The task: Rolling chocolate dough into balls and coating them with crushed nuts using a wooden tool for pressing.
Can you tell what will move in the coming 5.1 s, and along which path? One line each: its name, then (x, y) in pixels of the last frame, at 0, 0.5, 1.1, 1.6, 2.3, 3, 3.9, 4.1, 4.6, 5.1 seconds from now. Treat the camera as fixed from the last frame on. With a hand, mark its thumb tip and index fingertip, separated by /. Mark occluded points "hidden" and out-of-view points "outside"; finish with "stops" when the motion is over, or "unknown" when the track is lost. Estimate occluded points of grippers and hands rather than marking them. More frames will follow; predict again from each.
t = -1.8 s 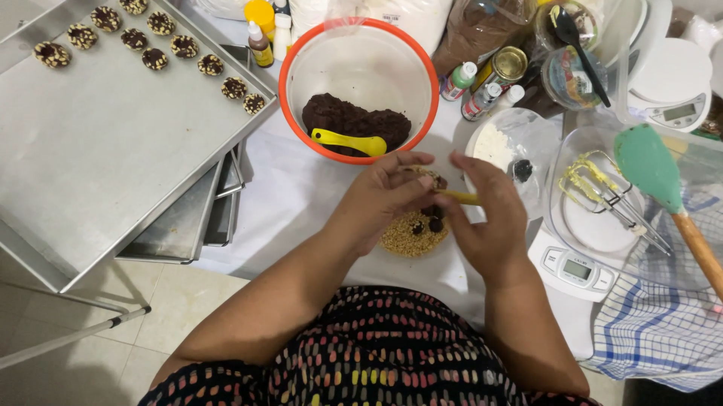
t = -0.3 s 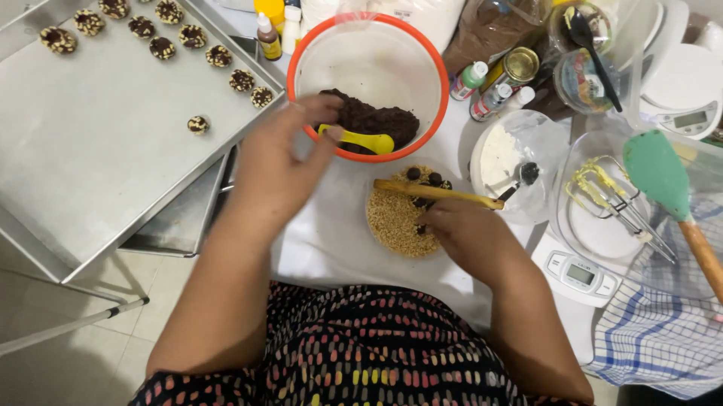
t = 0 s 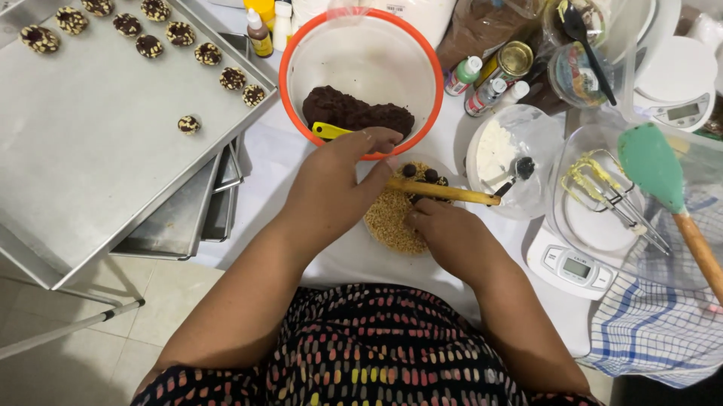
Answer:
nut-coated chocolate ball: (410, 224) (397, 218) (417, 205) (405, 195) (409, 190) (405, 189) (421, 191) (438, 188) (405, 187) hidden
left hand: (395, 162)/(399, 139) (391, 159)/(393, 137) (389, 141)/(419, 133) (377, 128)/(437, 119) (375, 119)/(437, 108) (363, 116)/(423, 99) (389, 129)/(441, 110) (416, 147)/(436, 127) (360, 116)/(427, 101) (395, 128)/(446, 122)
right hand: (422, 230)/(414, 228) (406, 211)/(402, 205) (415, 214)/(417, 180) (405, 223)/(404, 169) (406, 225)/(407, 175) (411, 236)/(410, 182) (417, 204)/(422, 170) (448, 191)/(440, 170) (409, 213)/(411, 170) (388, 252)/(383, 202)

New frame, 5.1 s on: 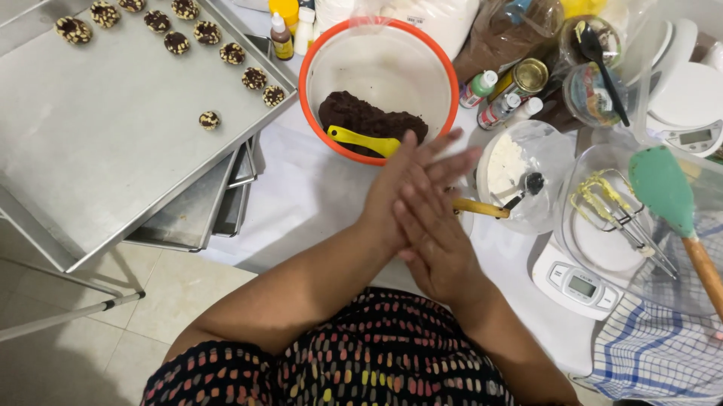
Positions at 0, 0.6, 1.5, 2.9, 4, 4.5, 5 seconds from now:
wooden stick tool: (474, 206) (474, 206) (474, 206) (474, 206) (458, 182) (495, 246) (504, 239)
nut-coated chocolate ball: hidden hidden (409, 190) hidden (158, 138) stops
left hand: (408, 133)/(458, 130) (389, 124)/(446, 114) (373, 118)/(430, 105) (436, 170)/(440, 148) (269, 112)/(264, 81) (345, 138)/(350, 111) (408, 172)/(411, 150)
right hand: (394, 253)/(392, 204) (398, 264)/(389, 215) (412, 247)/(407, 196) (459, 189)/(470, 160) (467, 213)/(470, 183) (504, 272)/(507, 272) (414, 204)/(412, 187)

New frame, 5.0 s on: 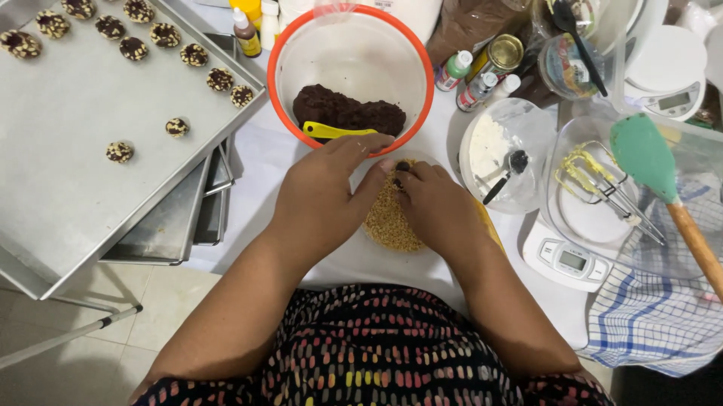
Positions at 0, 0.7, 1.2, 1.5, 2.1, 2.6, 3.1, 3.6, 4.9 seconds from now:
nut-coated chocolate ball: hidden (387, 201) (387, 201) (386, 204) (381, 212) (383, 199) (398, 194) hidden (397, 186)
left hand: (388, 164)/(389, 141) (378, 162)/(382, 137) (374, 161)/(379, 134) (380, 163)/(385, 138) (380, 163)/(383, 139) (380, 159)/(382, 135) (382, 130)/(430, 122) (354, 106)/(417, 87) (349, 107)/(416, 83)
right hand: (401, 195)/(398, 177) (419, 181)/(407, 171) (406, 192)/(393, 172) (392, 213)/(377, 198) (383, 221)/(370, 205) (386, 205)/(384, 195) (396, 205)/(393, 172) (397, 236)/(390, 184) (408, 242)/(397, 195)

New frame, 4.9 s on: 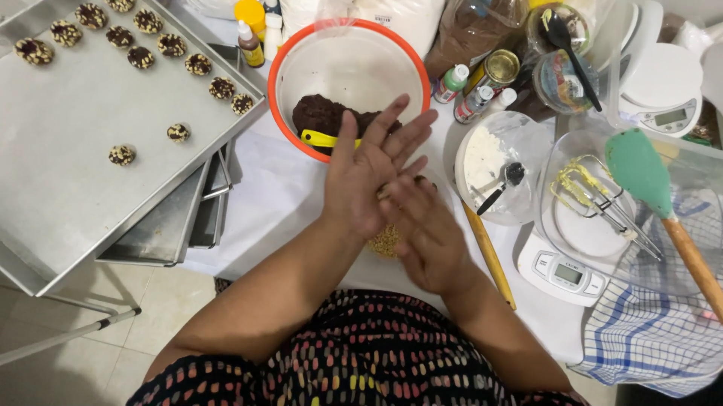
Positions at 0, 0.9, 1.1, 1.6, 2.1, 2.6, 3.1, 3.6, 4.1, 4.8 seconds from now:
nut-coated chocolate ball: (382, 194) (389, 186) (386, 190) (379, 198) (391, 204) (429, 188) (412, 189) (121, 155) (128, 159) (140, 165)
nut-coated chocolate ball: hidden hidden hidden hidden hidden hidden hidden hidden (403, 214) (383, 230)
left hand: (339, 118)/(405, 96) (344, 118)/(406, 103) (364, 133)/(423, 123) (345, 126)/(407, 110) (358, 128)/(415, 110) (402, 169)/(416, 152) (407, 193)/(405, 159) (135, 158)/(115, 126) (224, 135)/(213, 102) (285, 147)/(282, 117)
right hand: (393, 249)/(383, 203) (396, 228)/(396, 174) (370, 254)/(363, 202) (399, 245)/(391, 188) (377, 214)/(391, 179) (427, 200)/(435, 173) (422, 206)/(455, 162) (419, 197)/(405, 181) (403, 223)/(402, 208) (390, 234)/(371, 218)

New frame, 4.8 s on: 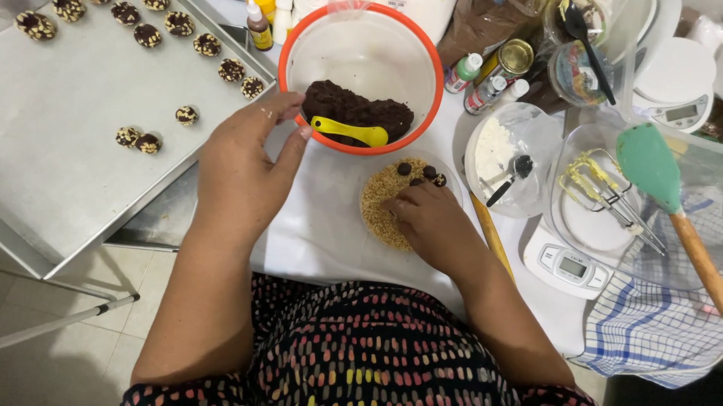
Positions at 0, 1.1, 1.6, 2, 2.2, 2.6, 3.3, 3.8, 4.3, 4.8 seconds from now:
nut-coated chocolate ball: (394, 218) hidden (410, 176) (410, 177) (410, 177) (405, 177) (408, 186) (442, 179) (439, 177) (305, 98)
left hand: (304, 128)/(301, 97) (375, 118)/(434, 107) (361, 110)/(426, 96) (364, 113)/(426, 97) (372, 115)/(434, 102) (364, 112)/(425, 97) (380, 125)/(432, 112) (417, 148)/(427, 129) (429, 173)/(436, 160) (318, 118)/(299, 82)
right hand: (400, 221)/(383, 205) (379, 244)/(375, 194) (415, 212)/(416, 166) (402, 241)/(394, 193) (414, 220)/(412, 167) (419, 216)/(416, 170) (401, 205)/(415, 166) (438, 192)/(467, 144) (429, 192)/(472, 140) (486, 168)/(497, 140)

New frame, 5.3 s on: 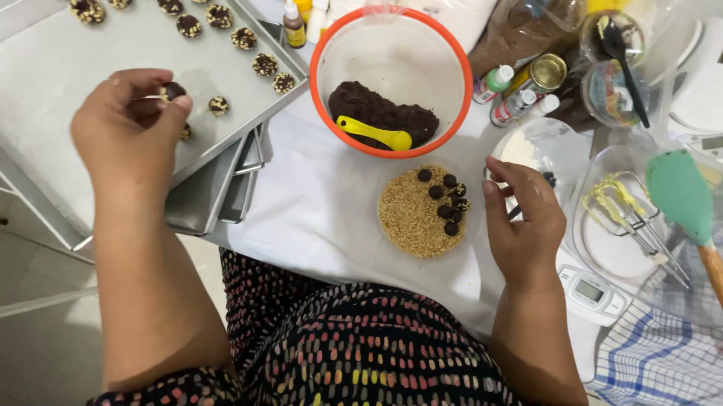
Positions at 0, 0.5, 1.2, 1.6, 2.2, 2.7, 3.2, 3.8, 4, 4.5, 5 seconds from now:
nut-coated chocolate ball: (172, 92) (194, 98) (199, 106) stops
nut-coated chocolate ball: (435, 192) (435, 192) (435, 192) (435, 192) (431, 193) (447, 202) (436, 196) (421, 189) (415, 186) stops
left hand: (181, 99)/(169, 80) (195, 106)/(196, 97) (146, 79)/(163, 27) (353, 129)/(378, 107) (391, 156)/(416, 139) (404, 141)/(433, 131) (411, 132)/(473, 126) (381, 119)/(444, 107) (362, 119)/(430, 104) (398, 134)/(458, 124) (374, 114)/(437, 97)
right hand: (493, 183)/(491, 164) (479, 186)/(477, 169) (510, 180)/(500, 166) (458, 194)/(448, 180) (426, 198)/(427, 177) (454, 206)/(446, 175) (400, 245)/(401, 197) (381, 267)/(379, 220) (419, 233)/(422, 181) (390, 251)/(392, 207) (421, 240)/(419, 192)

